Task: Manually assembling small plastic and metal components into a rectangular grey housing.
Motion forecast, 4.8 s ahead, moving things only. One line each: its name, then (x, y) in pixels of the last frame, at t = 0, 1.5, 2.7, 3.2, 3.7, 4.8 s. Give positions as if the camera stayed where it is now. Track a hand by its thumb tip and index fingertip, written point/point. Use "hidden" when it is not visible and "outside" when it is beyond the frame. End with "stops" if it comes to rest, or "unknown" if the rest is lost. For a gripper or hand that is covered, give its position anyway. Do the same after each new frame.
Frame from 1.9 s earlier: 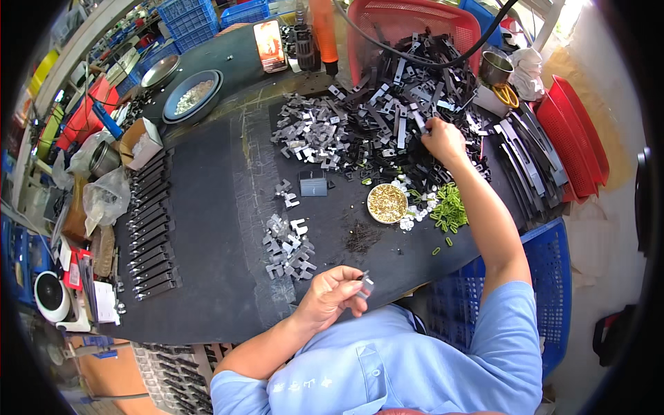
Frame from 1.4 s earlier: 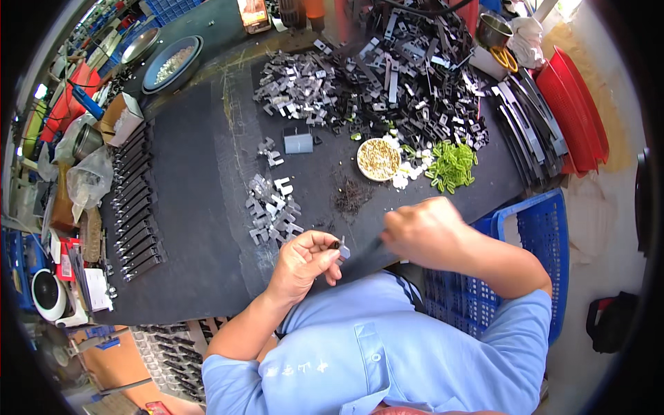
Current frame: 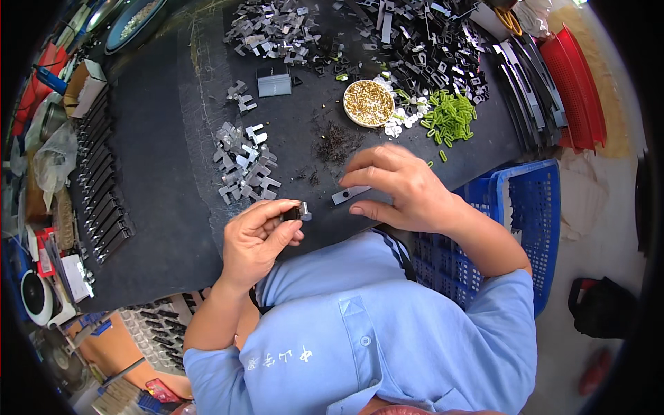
small black and metal end piece: (298, 213) (321, 203) (334, 205) (314, 215) (320, 217) (337, 211)
narrow grey bar with hole: (355, 192) (366, 202) (378, 195) hidden hidden (361, 189)
left hand: (294, 223)/(295, 201) (319, 211)/(321, 193) (333, 216)/(335, 197) (313, 223)/(315, 204) (318, 223)/(319, 205) (334, 220)/(335, 201)
right hand: (355, 215)/(343, 186) (374, 213)/(369, 196) (346, 211)/(332, 179) (361, 210)/(344, 189) (355, 212)/(349, 205) (368, 201)/(367, 182)

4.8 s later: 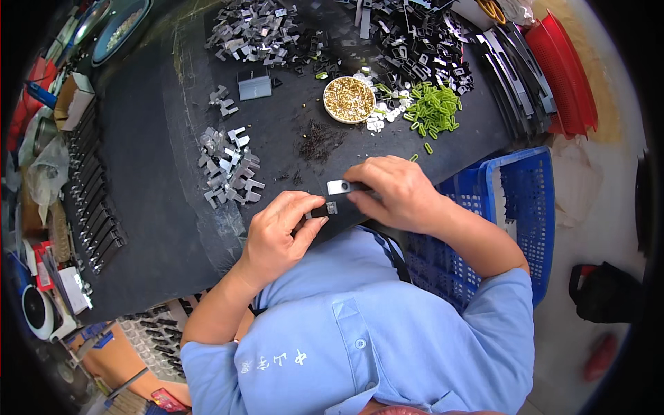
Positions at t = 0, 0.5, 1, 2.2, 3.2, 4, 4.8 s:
small black and metal end piece: (324, 210) (320, 206) (320, 205) hidden (263, 230) (273, 203) (264, 218)
narrow grey bar with hole: (347, 187) (338, 192) (337, 202) (399, 214) (315, 208) (325, 178) (329, 203)
small black plastic clip: hidden hidden hidden hidden (372, 171) (377, 163) (370, 196)
left hand: (321, 218)/(320, 200) (321, 216)/(317, 195) (319, 213)/(321, 194) (363, 210)/(371, 198) (275, 232)/(271, 220) (281, 204)/(275, 187) (273, 220)/(268, 204)
right hand: (354, 198)/(352, 179) (350, 199)/(351, 189) (353, 203)/(352, 190) (424, 75)/(414, 63) (386, 184)/(379, 178) (379, 175)/(373, 135) (333, 191)/(331, 178)

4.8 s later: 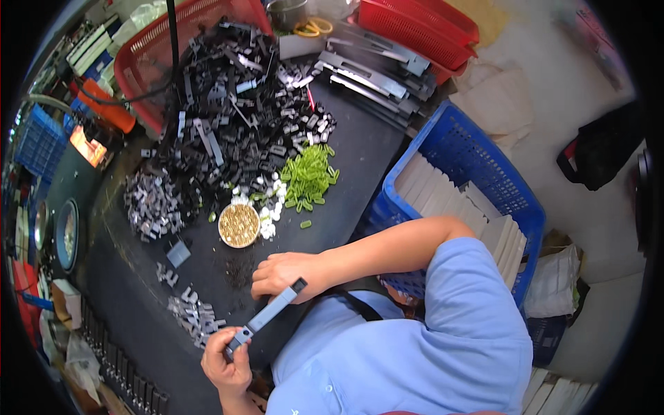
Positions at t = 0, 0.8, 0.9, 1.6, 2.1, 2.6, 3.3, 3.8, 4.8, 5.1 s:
small black and metal end piece: (232, 345) (253, 340) (256, 340) (212, 365) (218, 366) (227, 370) (238, 352) (237, 354) (209, 351) (195, 355)
narrow grey bar with hole: (269, 312) (288, 309) (288, 311) (233, 330) (247, 339) (251, 344) (256, 334) (254, 334) (221, 341) (208, 347)
small black plastic clip: (299, 285) (324, 282) (324, 285) (254, 296) hidden hidden hidden hidden hidden hidden
long rectangular grey housing: hidden (391, 107) (386, 106) (302, 244) (298, 284) (294, 288) (295, 291) (287, 294) (262, 306) (253, 317)
small white plastic piece: hidden hidden hidden hidden hidden hidden (275, 220) (302, 267) hidden hidden
left hand: (239, 343)/(229, 335) (266, 339)/(255, 332) (269, 337)/(258, 329) (221, 361)/(207, 356) (227, 363)/(217, 357) (239, 368)/(225, 361) (247, 351)/(236, 345) (245, 351)/(235, 345) (220, 352)/(209, 341) (206, 357)/(197, 346)
right hand: (273, 296)/(266, 288) (365, 96)/(376, 102) (372, 95)/(383, 104) (321, 248)/(313, 241) (310, 290)/(303, 284) (283, 325)/(250, 318) (284, 223)/(280, 219) (308, 265)/(300, 263) (311, 279)/(277, 275) (305, 298)/(275, 303)

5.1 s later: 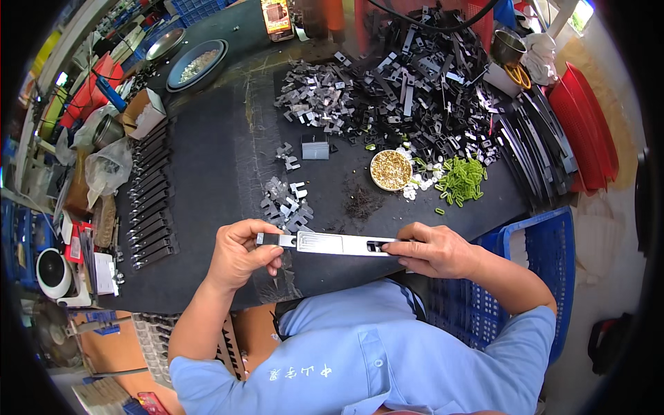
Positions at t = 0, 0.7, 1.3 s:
small black and metal end piece: (268, 239) (275, 248) (281, 245)
left hand: (277, 247)/(278, 232) (287, 259)/(287, 243) (291, 257)/(293, 239)
right hand: (401, 263)/(384, 248) (402, 269)/(386, 258) (398, 272)/(393, 258)

